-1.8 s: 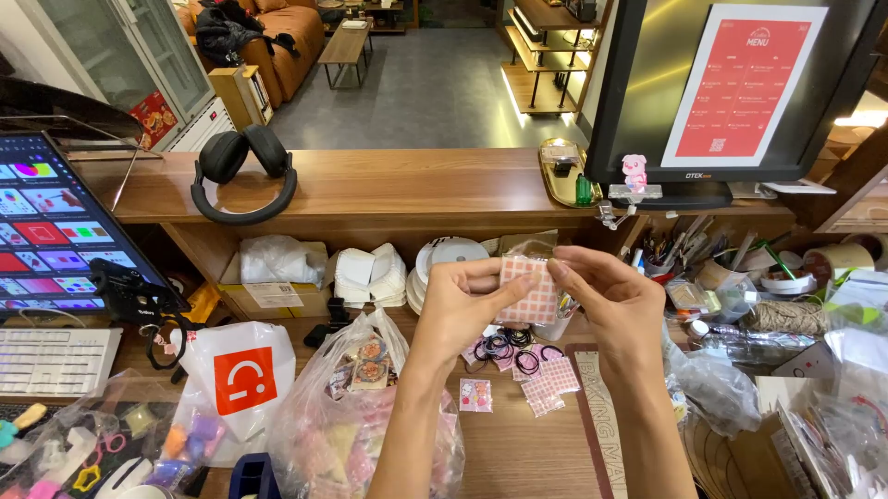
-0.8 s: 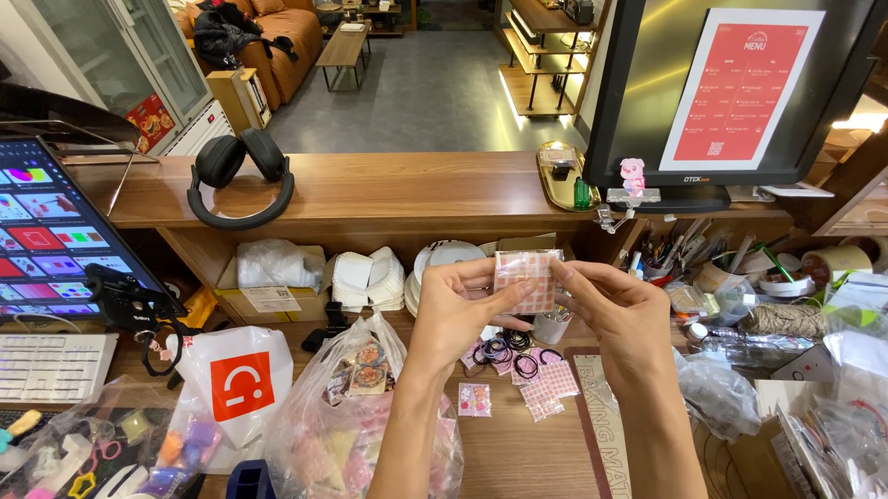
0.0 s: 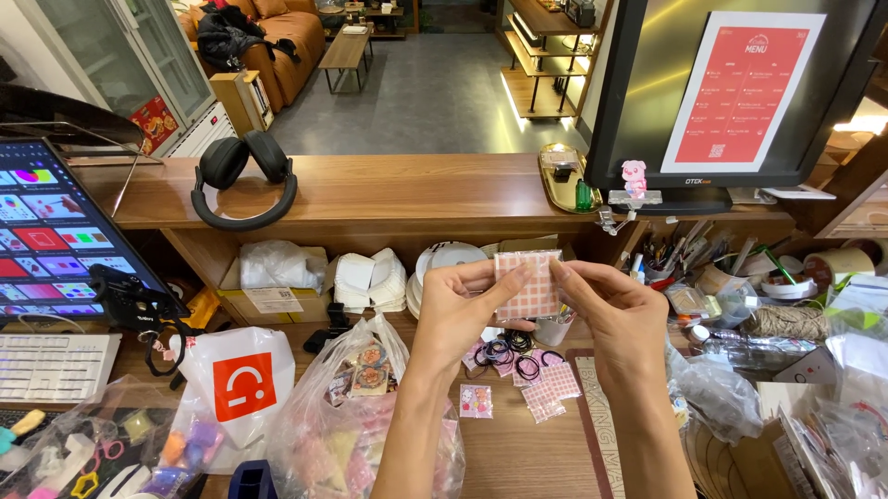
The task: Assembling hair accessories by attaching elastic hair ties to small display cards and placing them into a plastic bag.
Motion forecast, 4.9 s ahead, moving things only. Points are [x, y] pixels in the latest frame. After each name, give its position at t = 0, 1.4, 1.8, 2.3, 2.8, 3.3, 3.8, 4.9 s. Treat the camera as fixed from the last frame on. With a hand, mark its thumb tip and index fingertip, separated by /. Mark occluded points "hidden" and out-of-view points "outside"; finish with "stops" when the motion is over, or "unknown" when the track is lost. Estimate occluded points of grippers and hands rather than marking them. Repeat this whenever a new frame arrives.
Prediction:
peach checkered pouch: [526, 286] [368, 355] hidden hidden hidden hidden hidden hidden
pink checkered pouch: hidden [463, 334] [463, 334] [463, 334] [478, 365] [485, 362] [488, 356] [498, 279]
gray-blue hair tie: hidden hidden hidden hidden hidden [538, 371] [544, 349] [554, 293]
left hand: [534, 272]/[528, 264] [329, 267]/[339, 261] [364, 260]/[377, 262] [398, 268]/[411, 276] [452, 324]/[457, 324] [491, 383]/[466, 363] [479, 367]/[478, 360] [509, 287]/[502, 280]
right hand: [555, 271]/[563, 261] [361, 368]/[356, 373] [442, 346]/[440, 344] [475, 380]/[469, 364] [481, 375]/[482, 379] [538, 362]/[536, 360] [536, 337]/[543, 344] [550, 295]/[555, 299]

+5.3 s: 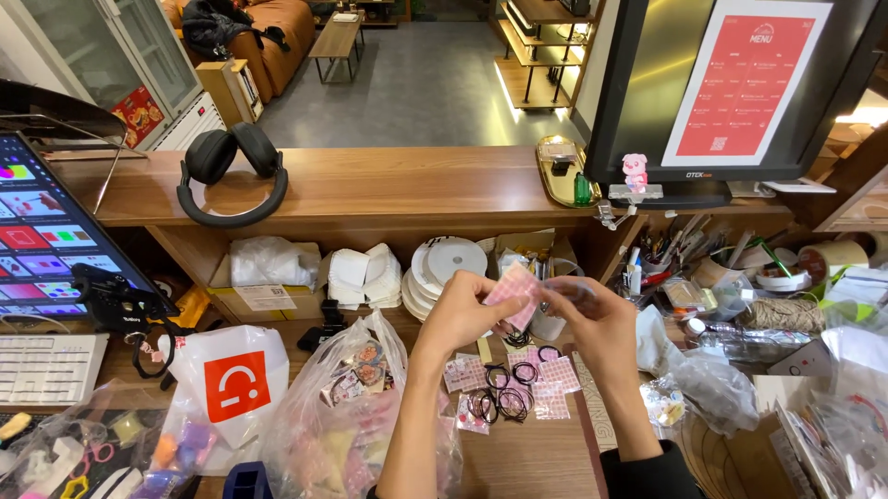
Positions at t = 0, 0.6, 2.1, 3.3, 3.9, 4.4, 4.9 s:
pink checkered pouch: [513, 294] [518, 318] [525, 270] [528, 279] [544, 268] [552, 277] [543, 291]
gray-blue hair tie: [566, 291] [539, 305] [571, 254] [577, 284] [586, 271] hidden hidden
left hand: [524, 305]/[521, 311] [538, 339]/[536, 337] [562, 276]/[551, 260] [564, 283]/[566, 256] [551, 276]/[545, 254] [556, 269]/[558, 254] [558, 302]/[549, 273]
right hand: [542, 294]/[550, 284] [535, 324]/[530, 308] [555, 266]/[568, 259] [542, 284]/[546, 278] [556, 274]/[553, 266] [538, 299]/[535, 283] [565, 277]/[603, 232]

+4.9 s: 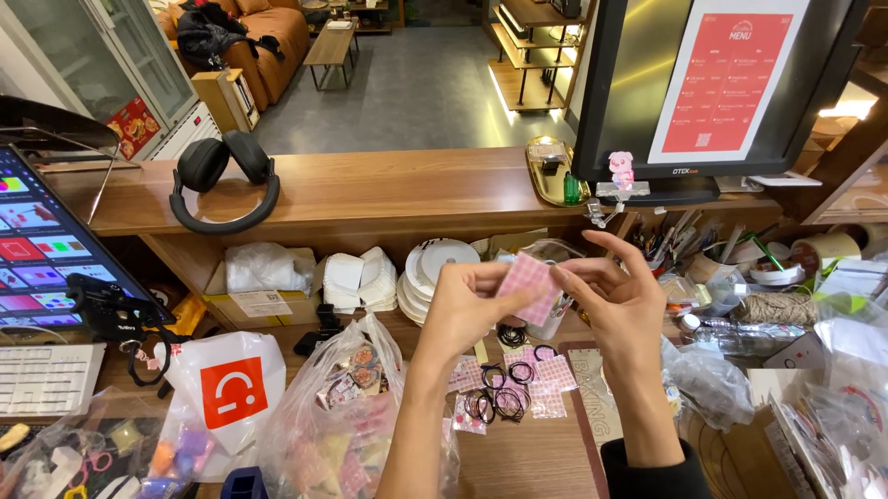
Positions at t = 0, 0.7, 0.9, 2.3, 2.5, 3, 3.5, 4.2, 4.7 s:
pink checkered pouch: [529, 287] [527, 274] [529, 276] [531, 276] [527, 278] [447, 301] [372, 374] hidden hidden
dark hair tie: [508, 403] [508, 403] [508, 403] [508, 403] [508, 403] [508, 403] [508, 403] [510, 404] [528, 387]
left hand: [543, 297]/[534, 270] [540, 272]/[533, 256] [540, 275]/[532, 258] [537, 262]/[534, 260] [547, 265]/[535, 256] [444, 283]/[446, 274] [276, 306]/[282, 300] [466, 351]/[465, 348] [453, 428]/[461, 380]
right hand: [549, 273]/[586, 227] [580, 248]/[561, 262] [565, 255]/[560, 257] [571, 258]/[578, 248] [548, 268]/[552, 264] [472, 298]/[477, 292] [378, 366]/[371, 362] [504, 428]/[518, 423] [517, 389]/[518, 386]

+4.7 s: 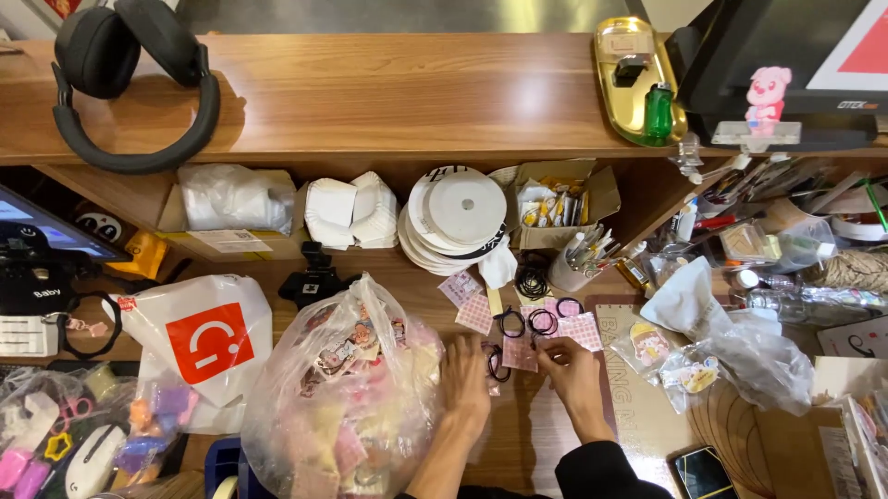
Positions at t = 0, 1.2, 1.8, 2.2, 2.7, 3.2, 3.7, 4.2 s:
pink checkered pouch with cartoon front: [491, 378] [535, 287] [579, 284] [603, 299] [605, 305] [606, 317] [597, 317] [551, 303]
dark hair tie: [552, 358] [570, 362] [648, 334] hidden hidden hidden hidden hidden
left hand: [463, 386]/[474, 334] [539, 290]/[524, 262] [603, 284]/[593, 261] [617, 292]/[613, 264] [623, 308]/[628, 281] [625, 319]/[629, 288] [574, 318]/[582, 291] [591, 297]/[594, 269]
right hand: [538, 354]/[538, 349] [556, 354]/[560, 352] [596, 290]/[607, 272] [623, 282]/[626, 271] [618, 301]/[621, 285] [616, 310]/[620, 297] [651, 296]/[657, 282] [653, 322]/[667, 298]

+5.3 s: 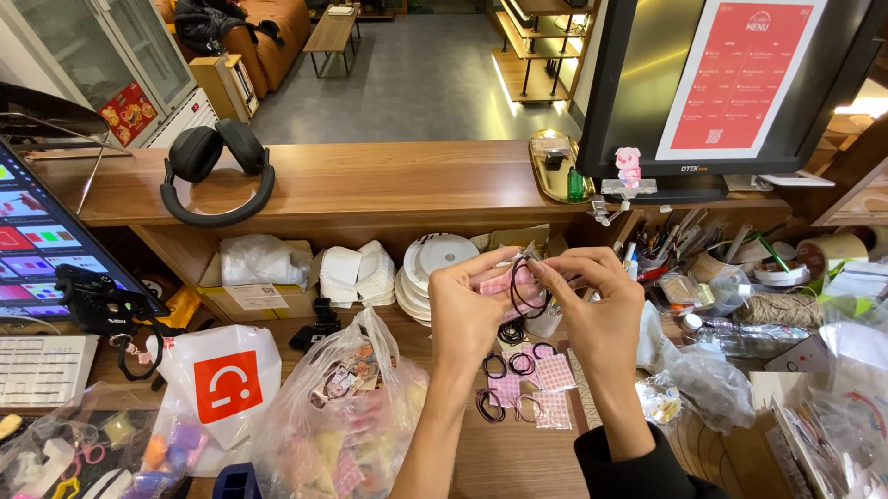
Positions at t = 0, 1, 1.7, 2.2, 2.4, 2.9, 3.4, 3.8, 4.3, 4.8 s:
pink checkered pouch with cartoon front: [508, 286] [499, 284] [519, 278] [535, 279] [537, 278] [528, 265] [524, 282] [519, 266] [522, 267] [527, 267]
dark hair tie: [529, 287] [548, 275] [570, 277] [579, 277] [574, 281] hidden hidden hidden hidden hidden
left hand: [541, 290]/[514, 245] [534, 290]/[506, 245] [542, 289]/[529, 258] [546, 293]/[529, 261] [535, 271]/[525, 257] [533, 258]/[522, 247] [532, 274]/[525, 255] [518, 251]/[507, 236] [523, 255]/[512, 242] [523, 259]/[517, 242]
right hand: [533, 266]/[543, 259] [521, 283]/[526, 268] [531, 276]/[539, 276] [531, 279]/[536, 279] [517, 286]/[522, 281] [527, 284]/[531, 260] [544, 266]/[571, 225] [582, 233]/[545, 259] [565, 246]/[556, 253] [555, 255]/[555, 251]

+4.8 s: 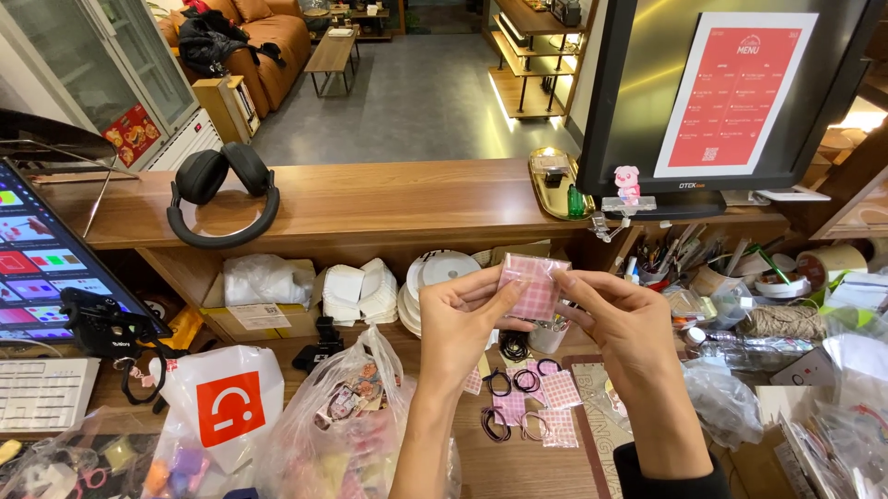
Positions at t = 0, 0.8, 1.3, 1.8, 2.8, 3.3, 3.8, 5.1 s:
pink checkered pouch with cartoon front: [531, 288] [536, 287] [536, 289] [523, 287] [379, 394] hidden hidden hidden
pale pink hair tie: [534, 426] [534, 426] [534, 426] [534, 426] [534, 426] [534, 426] [534, 426] [546, 363]
left hand: [528, 281]/[521, 263] [538, 285]/[525, 265] [531, 273]/[522, 268] [534, 272]/[520, 262] [281, 309]/[290, 303] [378, 325]/[383, 324] [506, 408]/[510, 404] [717, 471]/[702, 478]
right hand: [559, 276]/[559, 272] [562, 275]/[566, 271] [560, 275]/[567, 268] [547, 282]/[551, 274] [380, 387]/[384, 380] [345, 417]/[336, 410] [538, 435]/[574, 428] [551, 356]/[553, 367]

